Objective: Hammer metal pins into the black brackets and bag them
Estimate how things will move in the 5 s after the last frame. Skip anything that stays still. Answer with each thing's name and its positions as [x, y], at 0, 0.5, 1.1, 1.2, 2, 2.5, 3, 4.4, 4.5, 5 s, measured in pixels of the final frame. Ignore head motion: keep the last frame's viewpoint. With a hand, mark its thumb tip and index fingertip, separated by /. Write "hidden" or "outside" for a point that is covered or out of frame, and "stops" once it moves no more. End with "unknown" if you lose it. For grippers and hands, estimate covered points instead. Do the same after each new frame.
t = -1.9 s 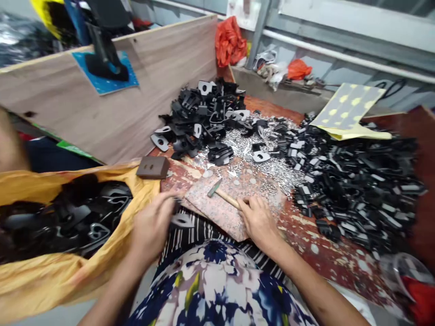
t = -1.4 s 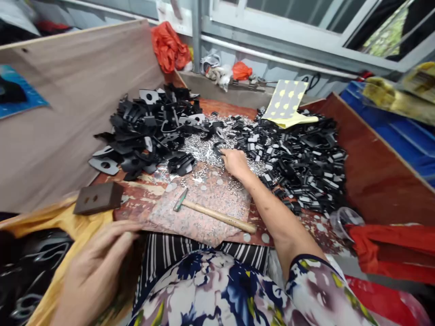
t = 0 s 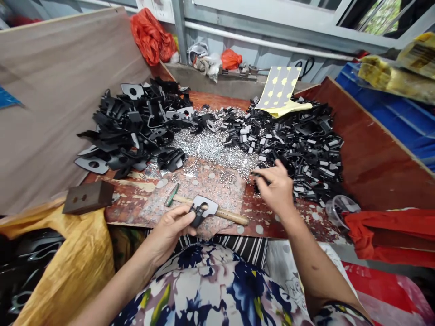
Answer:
small hammer with green head and wooden handle: [206, 207] [206, 207] [206, 207] [206, 207] [206, 207] [206, 207] [206, 207] [198, 203] stops
black bracket with round hole: [203, 207] [197, 200] [185, 205] [185, 203] [167, 208] [161, 208] [159, 208] [149, 224] [150, 224] [146, 225]
small black clip: [258, 175] [198, 209] [185, 210] [185, 209] [165, 216] [163, 216] [161, 219] hidden hidden hidden
small silver metal pin: hidden hidden [207, 168] [196, 181] hidden hidden hidden hidden hidden hidden
small silver metal pin: hidden hidden hidden hidden [183, 166] [164, 207] [160, 214] hidden hidden hidden
left hand: [199, 214]/[198, 216] [197, 210]/[200, 211] [186, 210]/[186, 214] [186, 208]/[185, 214] [164, 213]/[162, 220] [161, 201]/[169, 207] [158, 203]/[167, 209] [148, 215]/[154, 228] [146, 215]/[152, 230] [143, 217]/[153, 225]
right hand: [258, 176]/[249, 174] [205, 209]/[189, 203] [208, 171]/[206, 176] [198, 182]/[196, 186] [192, 172]/[188, 175] [172, 205]/[167, 209] [167, 210]/[164, 215] [209, 213]/[199, 201] [209, 214]/[193, 199] [204, 211]/[197, 200]

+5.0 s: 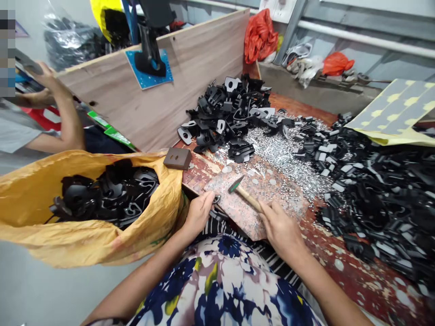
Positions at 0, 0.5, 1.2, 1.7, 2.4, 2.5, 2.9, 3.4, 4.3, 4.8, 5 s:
black bracket with round hole: [240, 150] [240, 152] [249, 190] [251, 202] [272, 209] [273, 211] [263, 205] [268, 205] [236, 195] [244, 193] [243, 195]
small black clip: hidden hidden hidden [336, 204] [275, 219] [275, 221] [264, 213] [270, 216] [230, 199] [235, 199] [238, 203]
small silver metal pin: hidden hidden hidden hidden hidden hidden [305, 199] [275, 213] hidden hidden hidden
small silver metal pin: hidden hidden hidden hidden hidden hidden hidden hidden [250, 172] [256, 199] [245, 197]
right hand: [262, 214]/[257, 200] [254, 154]/[245, 151] unknown

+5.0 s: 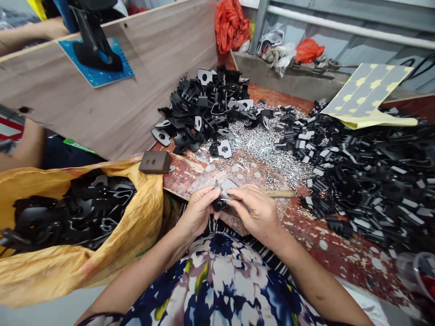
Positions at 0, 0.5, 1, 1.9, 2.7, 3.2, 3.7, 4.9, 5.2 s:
small hammer with green head and wooden handle: [257, 193] [257, 193] [257, 193] [246, 199] [246, 195] [260, 205] stops
black bracket with round hole: [226, 193] [226, 190] [209, 203] [198, 201] hidden hidden hidden hidden hidden
black bracket with round hole: [224, 149] [224, 149] [224, 149] [224, 149] [224, 149] [206, 183] [220, 190] [236, 205] [249, 203]
small black clip: [219, 203] [211, 205] [203, 208] hidden hidden hidden hidden hidden hidden
small black clip: hidden hidden hidden hidden hidden hidden [300, 151] [274, 198] [253, 210]
left hand: [222, 190]/[221, 200] [220, 192]/[212, 200] [215, 214]/[204, 199] [194, 193]/[197, 206] unknown
right hand: [233, 200]/[222, 194] [212, 214]/[208, 209] [216, 209]/[210, 211] [249, 212]/[239, 193] [230, 169]/[228, 164] [212, 188]/[202, 178] [304, 153]/[301, 148] [279, 203]/[270, 198] [261, 203]/[254, 201]

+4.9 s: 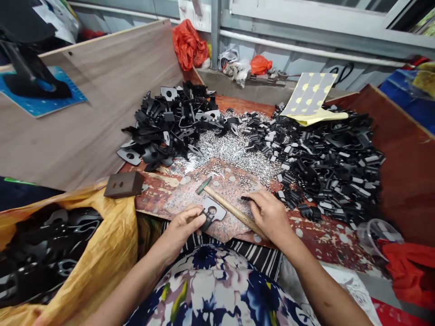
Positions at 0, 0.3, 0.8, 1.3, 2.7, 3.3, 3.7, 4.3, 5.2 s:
black bracket with round hole: [212, 212] [223, 208] [223, 212] [228, 213] [218, 209] [212, 208] [211, 208] [204, 207] [202, 202]
small black clip: [246, 197] [223, 213] [220, 218] [223, 219] [211, 217] [204, 217] [203, 217] [198, 216] [200, 214]
small silver metal pin: hidden hidden hidden hidden hidden hidden [233, 179] [219, 187] [199, 208]
left hand: [208, 216]/[206, 226] [221, 214]/[223, 216] [223, 217]/[224, 222] [224, 218]/[222, 225] [221, 217]/[211, 227] [205, 214]/[201, 223] [204, 212]/[202, 220] [199, 210]/[198, 216] [197, 202]/[201, 209]
right hand: [251, 202]/[243, 198] [231, 206]/[223, 205] [229, 213]/[220, 212] [240, 218]/[231, 214] [227, 226]/[210, 216] [233, 183]/[230, 189] [234, 178]/[234, 172] [220, 188]/[219, 176] [206, 211]/[199, 216]

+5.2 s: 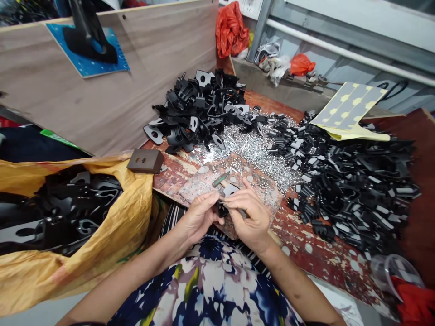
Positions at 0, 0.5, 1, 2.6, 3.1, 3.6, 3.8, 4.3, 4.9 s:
small hammer with green head and wooden handle: [245, 211] [245, 211] [245, 211] [235, 203] [229, 202] [240, 202] stops
black bracket with round hole: [227, 197] [211, 210] [205, 237] [187, 200] [182, 200] hidden hidden hidden hidden
black bracket with round hole: [217, 142] [217, 142] [217, 142] [217, 142] [217, 142] [216, 139] [225, 147] [227, 199] [225, 207]
small black clip: [222, 208] [210, 209] [197, 231] hidden hidden hidden hidden hidden hidden
small black clip: hidden hidden hidden hidden hidden hidden hidden [312, 190] [303, 185]
small silver metal pin: [223, 202] [217, 208] hidden hidden hidden hidden hidden hidden hidden
left hand: [222, 196]/[221, 203] [220, 216]/[215, 213] [197, 225]/[198, 232] [180, 191]/[186, 203] [174, 194]/[182, 193] [152, 203]/[157, 195] [196, 201]/[193, 179] [228, 212]/[226, 211] [222, 209]/[223, 205]
right hand: [229, 207]/[223, 210] [221, 217]/[208, 219] [220, 244]/[203, 241] [238, 217]/[230, 197] [237, 209]/[231, 199] [221, 140]/[220, 134] [235, 146]/[230, 142] [308, 189]/[306, 186] [304, 188]/[310, 182]

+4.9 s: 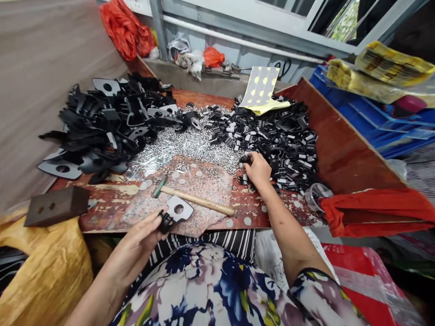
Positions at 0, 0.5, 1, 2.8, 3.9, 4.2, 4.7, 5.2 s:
small hammer with green head and wooden handle: [194, 199] [194, 199] [194, 199] [194, 199] [194, 199] [194, 199] [194, 199] [183, 203]
black bracket with round hole: [177, 210] [183, 208] [195, 199] [172, 207] [142, 201] [151, 202] [137, 230] [125, 226]
small black clip: [245, 160] [220, 197] [199, 205] [171, 216] [150, 212] [155, 214] [146, 227] hidden
small silver metal pin: hidden hidden hidden hidden [156, 202] [156, 208] [156, 223] hidden
left hand: [163, 215]/[170, 210] [176, 214]/[177, 214] [199, 207]/[203, 209] [173, 213]/[167, 226] [148, 199]/[156, 208] [153, 200]/[160, 206] [143, 233]/[147, 219] [124, 216]/[136, 224]
right hand: [246, 162]/[249, 156] [226, 194]/[222, 199] [206, 199]/[195, 198] unknown

